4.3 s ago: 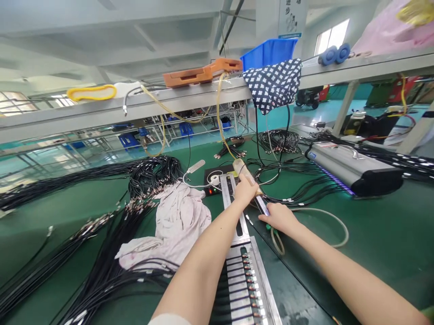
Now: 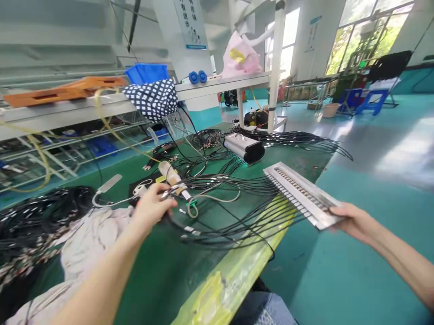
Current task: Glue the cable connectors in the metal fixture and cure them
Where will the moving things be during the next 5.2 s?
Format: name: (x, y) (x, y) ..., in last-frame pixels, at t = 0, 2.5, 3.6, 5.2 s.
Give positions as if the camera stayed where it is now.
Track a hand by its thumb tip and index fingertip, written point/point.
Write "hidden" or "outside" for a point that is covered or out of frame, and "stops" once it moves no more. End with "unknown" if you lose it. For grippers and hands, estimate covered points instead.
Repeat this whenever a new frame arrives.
looped bundle of black cables: (220, 212) (248, 192) stops
silver UV curing lamp: (243, 147) (292, 157) (270, 156) (270, 156)
left hand: (175, 202)/(170, 190) (174, 243)/(175, 233) (192, 176)/(192, 179) unknown
right hand: (329, 206)/(322, 213) (287, 142)/(290, 137) (250, 159)/(252, 160) unknown

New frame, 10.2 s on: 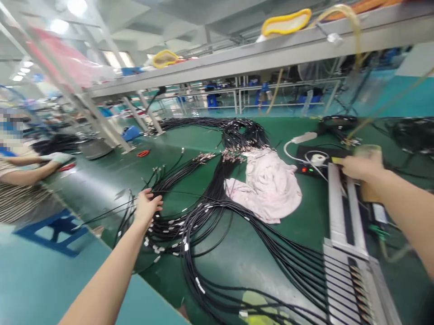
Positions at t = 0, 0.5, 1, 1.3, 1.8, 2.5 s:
metal fixture with hinged lid: (358, 284) outside outside stops
single black cable: (170, 192) (201, 220) (189, 201) (180, 200) (180, 205) (216, 207)
left hand: (162, 193)/(154, 186) (294, 246)/(297, 244) (324, 255)/(322, 255) (324, 251)/(328, 251) (282, 226)/(281, 228) (281, 219)/(279, 221)
right hand: (336, 163)/(339, 161) (371, 200)/(350, 193) (380, 312)/(370, 275) (376, 308)/(367, 273) (376, 308)/(363, 273) (380, 312)/(362, 279)

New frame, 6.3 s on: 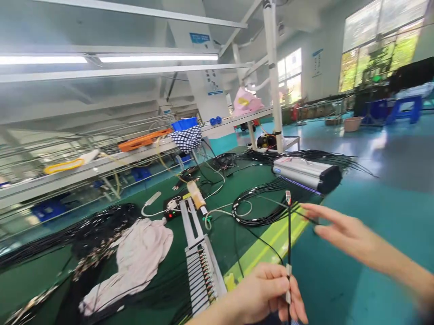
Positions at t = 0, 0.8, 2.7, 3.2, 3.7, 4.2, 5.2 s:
looped bundle of black cables: (149, 302) (149, 302) (149, 302) (149, 302) (149, 302) (149, 302) (90, 314)
single black cable: (290, 248) (261, 256) hidden (250, 159) hidden hidden hidden
left hand: (287, 277)/(294, 294) (244, 212)/(242, 223) unknown
right hand: (307, 225)/(295, 214) (243, 229)/(251, 242) unknown

